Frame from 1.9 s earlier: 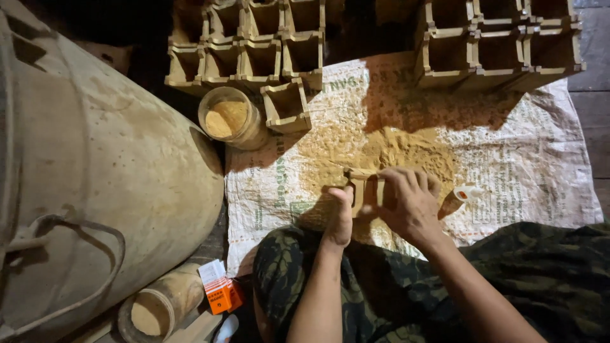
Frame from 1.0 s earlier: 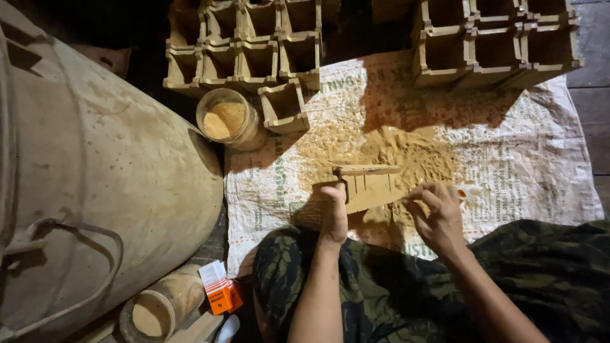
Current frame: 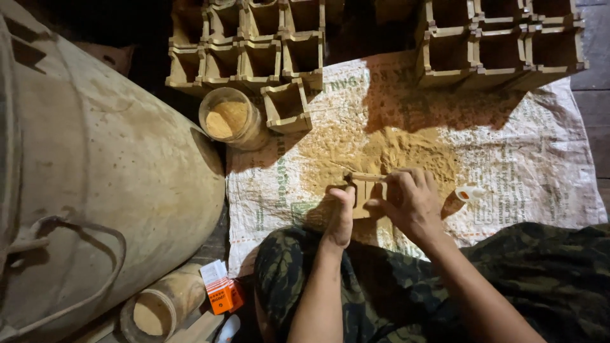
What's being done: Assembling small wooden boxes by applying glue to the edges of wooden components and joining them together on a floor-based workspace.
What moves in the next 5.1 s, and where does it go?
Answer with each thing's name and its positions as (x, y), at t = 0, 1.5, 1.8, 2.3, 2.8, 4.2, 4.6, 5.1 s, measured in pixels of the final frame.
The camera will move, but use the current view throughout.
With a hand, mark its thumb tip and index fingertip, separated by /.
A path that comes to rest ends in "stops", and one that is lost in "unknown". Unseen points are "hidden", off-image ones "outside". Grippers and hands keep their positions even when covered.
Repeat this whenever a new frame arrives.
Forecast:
small grooved wooden box: (367, 192) (379, 201) stops
small white glue bottle: (465, 193) (454, 216) (412, 243) (395, 247) (389, 251) stops
left hand: (337, 192)/(352, 183) (329, 206)/(353, 181) (334, 204)/(363, 185) (327, 204)/(363, 184) (324, 207)/(345, 189) (327, 207)/(342, 190) (327, 207)/(335, 190) (327, 207)/(348, 191)
right hand: (377, 201)/(388, 181) (440, 212)/(449, 201) (408, 247)/(413, 233) (393, 247)/(398, 234) (387, 248)/(391, 239) (387, 250)/(385, 241) (386, 253)/(385, 245) (391, 249)/(389, 243)

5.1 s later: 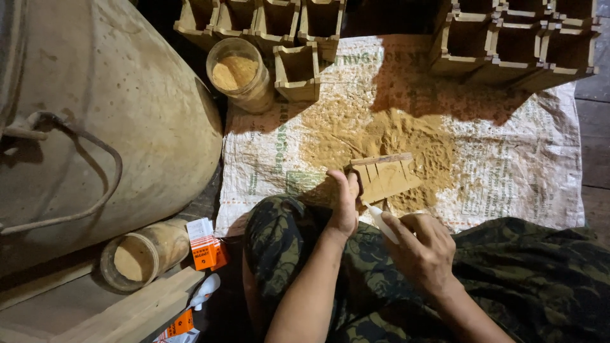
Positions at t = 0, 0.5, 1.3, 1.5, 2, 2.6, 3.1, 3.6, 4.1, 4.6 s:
small grooved wooden box: (383, 177) (383, 177) (384, 178) (385, 178) (383, 179) (380, 179) (380, 180) (378, 180) (374, 179) (352, 159)
small white glue bottle: (383, 223) (383, 223) (393, 220) (398, 219) (405, 217) (417, 215) (424, 213) (432, 211) (455, 206) (435, 202)
left hand: (328, 175)/(348, 167) (333, 171)/(362, 162) (331, 173)/(369, 160) (332, 172)/(376, 179) (332, 174)/(349, 165) (331, 176)/(348, 169) (329, 178)/(344, 168) (325, 179)/(349, 169) (361, 166)/(365, 170) (369, 174)/(357, 180)
right hand: (385, 224)/(387, 214) (381, 225)/(383, 215) (394, 222)/(395, 213) (400, 219)/(400, 212) (404, 215)/(406, 210) (416, 212)/(416, 207) (424, 208)/(424, 205) (430, 209)/(433, 204) (451, 209)/(461, 204) (434, 209)/(440, 201)

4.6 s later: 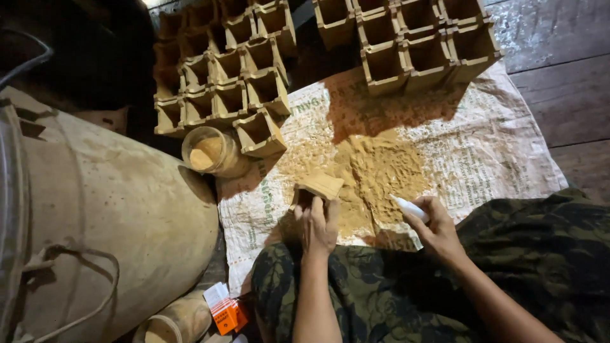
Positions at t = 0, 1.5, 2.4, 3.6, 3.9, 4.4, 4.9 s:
small grooved wooden box: (319, 192) (339, 188) (336, 187) (371, 211) (370, 208) (361, 206) (319, 200)
small white glue bottle: (410, 208) (372, 205) (378, 194) (456, 181) stops
left hand: (336, 202)/(332, 210) (347, 200)/(346, 194) (351, 198)/(346, 193) (371, 232)/(368, 244) (390, 259)/(353, 255) (379, 233)/(358, 230) (302, 204)/(307, 211)
right hand: (410, 214)/(415, 204) (368, 214)/(371, 203) (373, 200)/(375, 189) (407, 178)/(382, 196) (399, 210)/(402, 205) (394, 213)/(385, 205) (380, 170)/(382, 159)

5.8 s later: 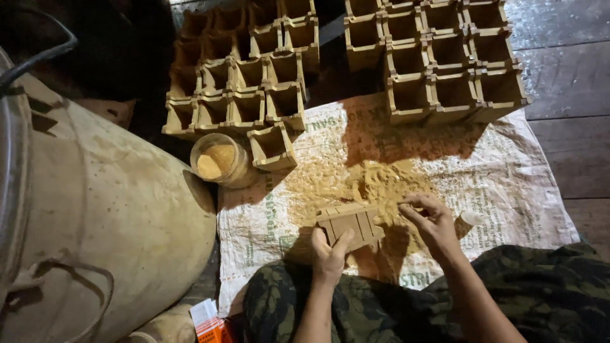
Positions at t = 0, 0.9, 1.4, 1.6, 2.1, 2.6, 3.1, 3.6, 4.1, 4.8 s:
small grooved wooden box: (349, 227) (357, 231) (359, 231) (358, 231) (361, 231) (363, 231) (362, 232) (366, 230) (367, 229) (360, 228)
left hand: (349, 231)/(315, 230) (357, 248)/(348, 240) (361, 250)/(352, 242) (357, 251)/(347, 244) (362, 250)/(353, 245) (366, 251)/(356, 244) (363, 248)/(354, 242) (379, 251)/(363, 241) (377, 253)/(362, 242) (371, 245)/(354, 233)
right hand: (402, 210)/(399, 205) (389, 223)/(388, 213) (387, 227)/(391, 213) (390, 231)/(388, 215) (387, 232)/(395, 216) (388, 223)/(396, 213) (392, 222)/(391, 214) (383, 225)/(395, 213) (381, 228)/(397, 210) (393, 228)/(395, 227)

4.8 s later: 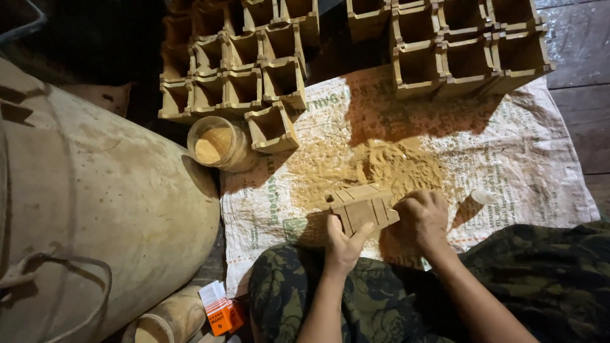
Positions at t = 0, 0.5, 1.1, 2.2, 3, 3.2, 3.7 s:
left hand: (372, 226)/(355, 215) (374, 231)/(362, 215) (373, 228)/(359, 213) (377, 229)/(366, 215) (386, 216)/(378, 191) (387, 219)/(379, 196) (369, 226)/(357, 203)
right hand: (397, 208)/(398, 207) (370, 216)/(372, 202) (380, 221)/(373, 204) (389, 189)/(391, 191) (357, 227)/(354, 201) (360, 231)/(355, 206) (369, 231)/(364, 210)

